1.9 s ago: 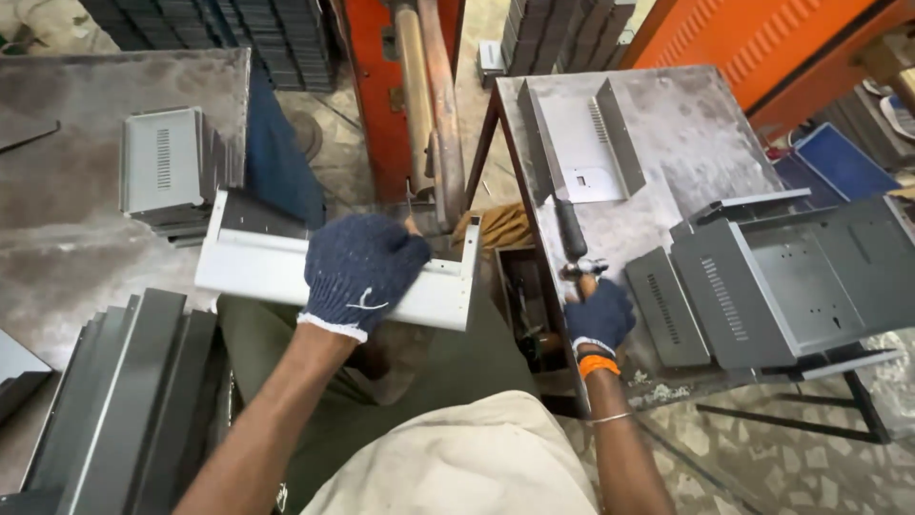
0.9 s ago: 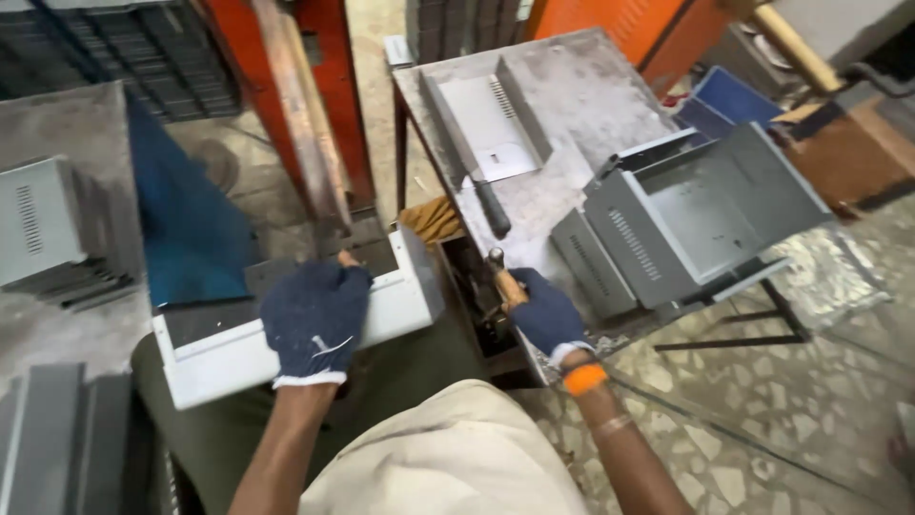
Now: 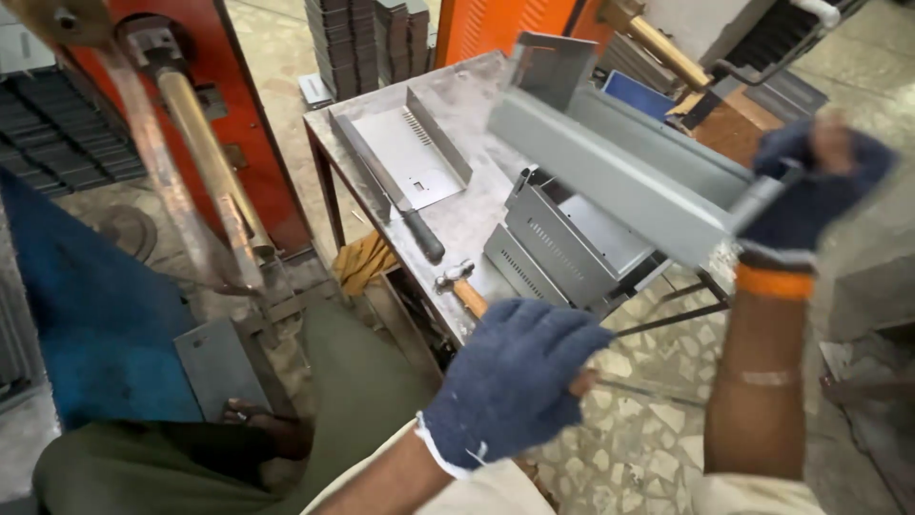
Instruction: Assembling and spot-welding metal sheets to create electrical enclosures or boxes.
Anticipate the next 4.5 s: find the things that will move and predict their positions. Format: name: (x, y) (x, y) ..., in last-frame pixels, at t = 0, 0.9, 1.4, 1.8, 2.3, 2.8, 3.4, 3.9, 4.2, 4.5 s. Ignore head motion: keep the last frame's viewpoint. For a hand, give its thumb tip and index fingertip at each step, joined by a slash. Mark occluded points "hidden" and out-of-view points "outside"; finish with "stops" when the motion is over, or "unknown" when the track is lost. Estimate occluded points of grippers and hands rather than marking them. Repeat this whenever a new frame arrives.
grey sheet-metal enclosure body: (629, 164) (563, 202) stops
grey sheet-metal enclosure body: outside outside outside outside outside (48, 309) outside (324, 179) (229, 244) (270, 268)
small grey vented end plate: outside outside outside outside outside outside (94, 447) (207, 385) (203, 373) (248, 348)
left hand: (596, 370)/(604, 336) (348, 302)/(343, 293) outside outside outside outside (54, 466)/(137, 406) (247, 415)/(215, 375) (164, 426)/(235, 359) (202, 355)/(262, 355)
right hand: (836, 118)/(790, 167) (339, 309)/(363, 319) (182, 418)/(226, 404) (14, 494)/outside (190, 368)/(195, 314) (182, 354)/(215, 305) (154, 254)/(194, 199) (426, 230)/(424, 205) (359, 282)/(351, 253) (351, 327)/(346, 311)

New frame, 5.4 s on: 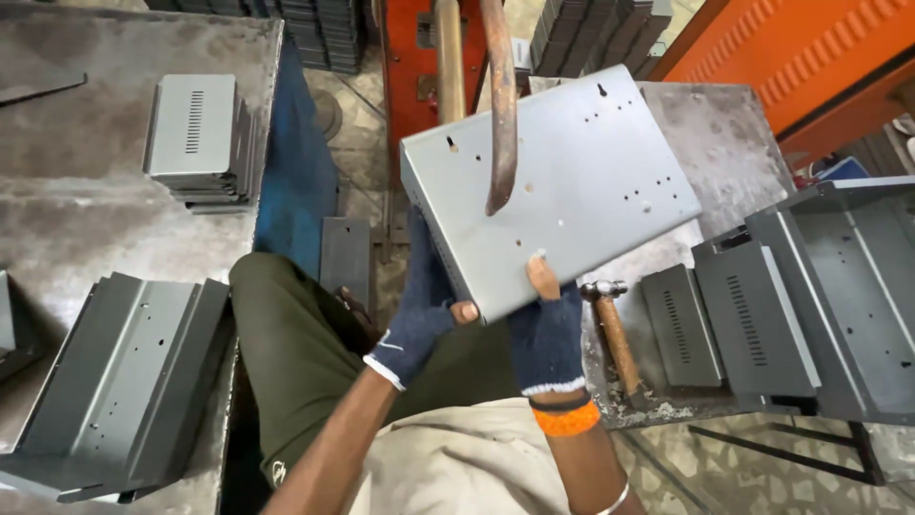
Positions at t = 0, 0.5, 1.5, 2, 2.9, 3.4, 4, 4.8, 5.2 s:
grey sheet-metal enclosure body: (550, 189) (543, 131) (546, 130) (537, 156) (525, 162) (522, 166) (540, 168) (560, 145) (562, 151)
small grey vented end plate: (435, 236) (436, 171) (437, 168) (439, 241) (467, 271) (470, 268) (513, 274) (521, 261) (518, 264)
left hand: (482, 305)/(421, 209) (488, 263)/(417, 148) (478, 259)/(416, 148) (391, 201)/(397, 178) (396, 203)/(367, 192) (407, 198)/(393, 177) (436, 211)/(450, 170) (442, 203)/(464, 185) (442, 202)/(464, 189)
right hand: (535, 259)/(545, 239) (534, 195)/(534, 188) (533, 193)/(532, 194) (542, 237)/(546, 217) (564, 214)/(556, 209) (569, 214)/(568, 208) (605, 211)/(595, 205) (617, 211)/(608, 204) (606, 220)/(610, 204)

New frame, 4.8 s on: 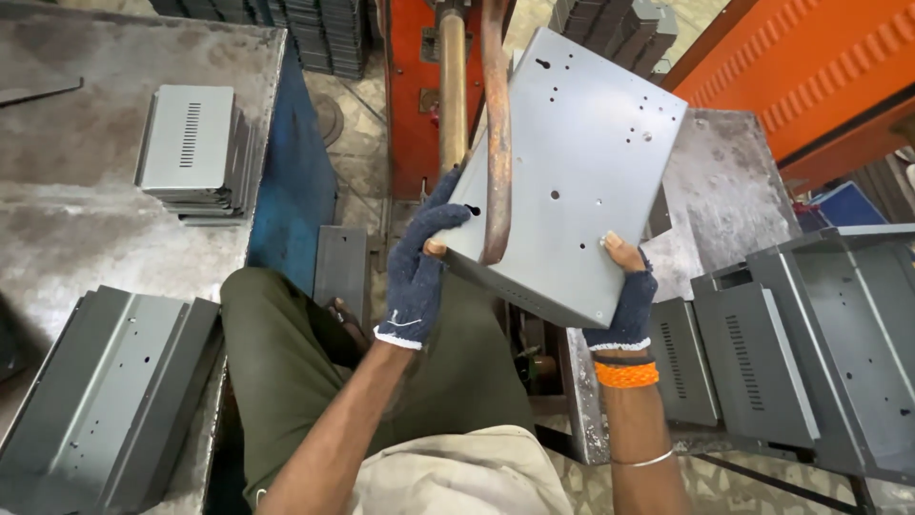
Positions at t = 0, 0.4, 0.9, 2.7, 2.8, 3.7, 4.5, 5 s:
ball-peen hammer with wooden handle: (613, 366) (613, 366) (613, 366) (613, 366) (613, 366) (550, 406) (554, 352) (551, 339)
grey sheet-metal enclosure body: (565, 175) (566, 179) (558, 171) (450, 156) (438, 153) (414, 201) stops
small grey vented end plate: (522, 293) (519, 298) (542, 290) (422, 270) (413, 279) (394, 308) (399, 304) (411, 302)
left hand: (443, 234)/(466, 214) (443, 234)/(466, 218) (493, 269)/(480, 220) (284, 218)/(306, 214) (281, 178)/(344, 175) (294, 198)/(329, 203) (296, 212)/(317, 215) (309, 215)/(325, 214)
right hand: (619, 240)/(610, 230) (608, 247)/(612, 230) (619, 223)/(618, 210) (525, 213)/(521, 191) (518, 215)/(506, 204) (552, 399)/(567, 360) (547, 350)/(557, 314) (528, 329)/(557, 311)

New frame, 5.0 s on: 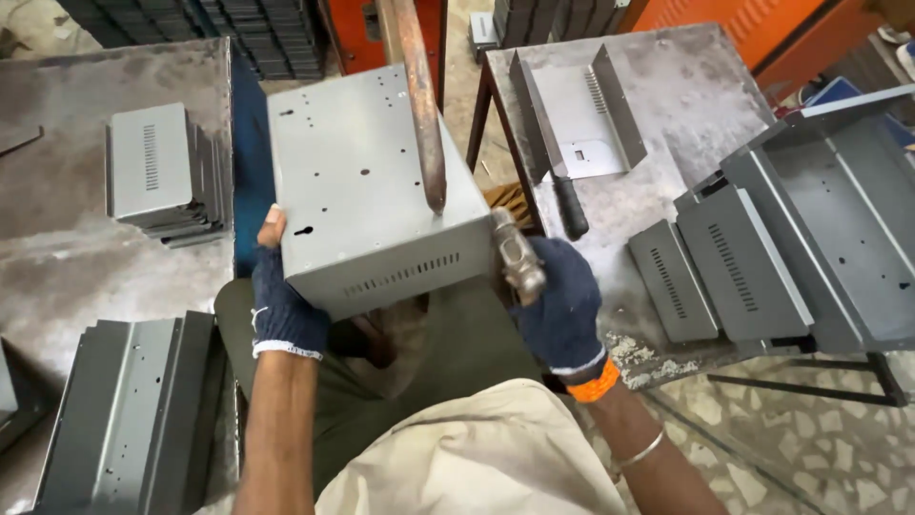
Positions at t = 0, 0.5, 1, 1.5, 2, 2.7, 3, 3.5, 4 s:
ball-peen hammer with wooden handle: (525, 272) (553, 223) (535, 231) (103, 284) (111, 408) (577, 278) (578, 271) (559, 272) (559, 272)
grey sheet-metal enclosure body: (372, 175) (378, 165) (377, 153) (380, 137) (394, 146) (392, 165) (389, 163) (486, 165) (470, 213)
small grey vented end plate: (396, 272) (396, 267) (394, 259) (349, 264) (431, 248) (418, 267) (405, 269) (456, 257) (412, 210)
left hand: (275, 204)/(294, 202) (283, 212)/(302, 192) (258, 203)/(302, 208) (303, 218)/(324, 212) (335, 256)/(318, 217) (285, 223)/(313, 221) (273, 221)/(316, 214) (359, 183)/(347, 164) (434, 177)/(391, 139)
right hand: (503, 268)/(529, 245) (537, 223)/(533, 188) (539, 241)/(545, 211) (282, 260)/(274, 218) (286, 319)/(223, 281) (584, 287)/(590, 270) (568, 246)/(574, 238) (543, 203)/(529, 198) (464, 160)/(466, 173)

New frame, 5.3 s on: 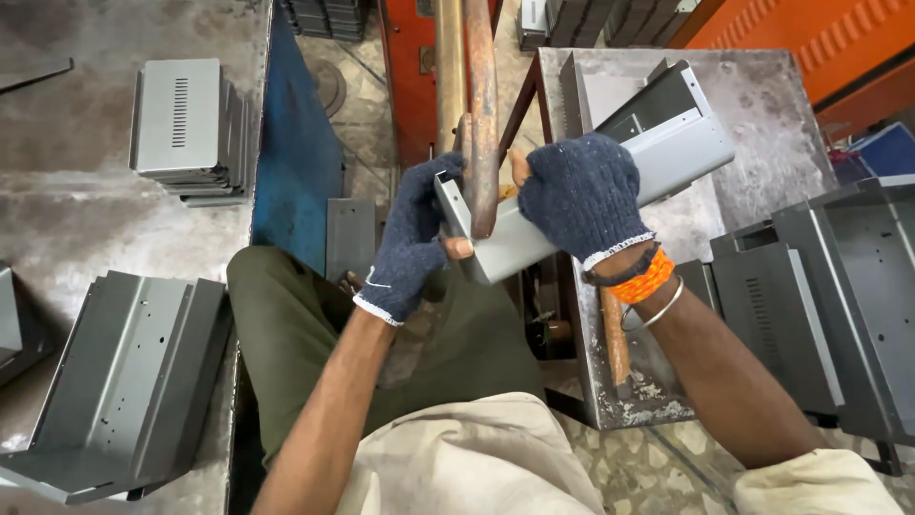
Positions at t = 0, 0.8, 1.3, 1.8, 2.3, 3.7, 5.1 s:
ball-peen hammer with wooden handle: (615, 336) (615, 336) (615, 336) (615, 336) (615, 336) (635, 333) (697, 463)
grey sheet-metal enclosure body: (593, 186) (585, 185) (582, 188) (574, 159) (578, 155) (448, 286) (432, 280)
small grey vented end plate: (455, 226) (453, 219) (454, 223) (448, 188) (451, 193) (448, 278) (433, 270)
left hand: (480, 247)/(451, 165) (471, 231)/(451, 152) (471, 233)/(451, 156) (447, 137)/(467, 108) (397, 142)/(461, 132) (365, 278)/(375, 275) (373, 301)/(372, 299)
right hand: (524, 179)/(540, 179) (522, 163)/(541, 177) (527, 177)/(538, 181) (526, 131)/(534, 138) (537, 151)/(539, 150) (572, 261)/(562, 269) (680, 430)/(652, 442)

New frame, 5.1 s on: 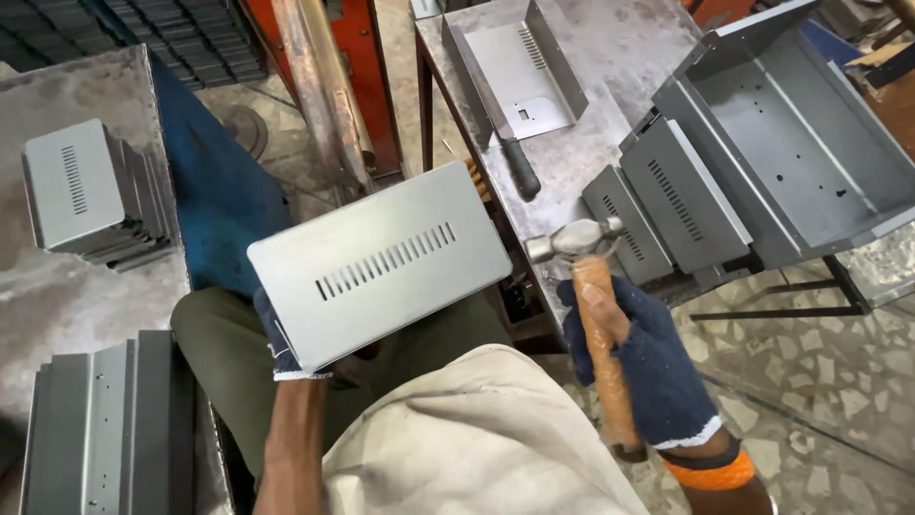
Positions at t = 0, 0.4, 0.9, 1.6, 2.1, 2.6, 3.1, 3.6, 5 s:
ball-peen hammer with wooden handle: (600, 322) (602, 320) (611, 315) (542, 336) (449, 393) (527, 305) (567, 252) stops
grey sheet-metal enclosure body: (383, 272) (381, 269) (411, 265) (465, 245) (461, 230) (453, 244) (272, 243) (200, 140) (217, 144)
small grey vented end plate: (382, 262) (381, 257) (411, 253) (468, 231) (466, 214) (465, 226) (411, 238) (371, 180) (382, 180)
left hand: (332, 307)/(331, 306) (345, 288)/(344, 290) (354, 285)/(352, 292) (363, 259)/(382, 272) (369, 250)/(386, 268) (359, 239)/(362, 278) (321, 203)/(312, 227) (288, 129)/(276, 139) (285, 119)/(281, 130)
right hand: (588, 304)/(574, 326) (595, 300)/(580, 325) (600, 291)/(588, 318) (527, 352)/(538, 310) (438, 394)/(429, 360) (508, 309)/(534, 290) (471, 210)/(480, 173) (339, 192)/(345, 99) (368, 219)/(376, 131)

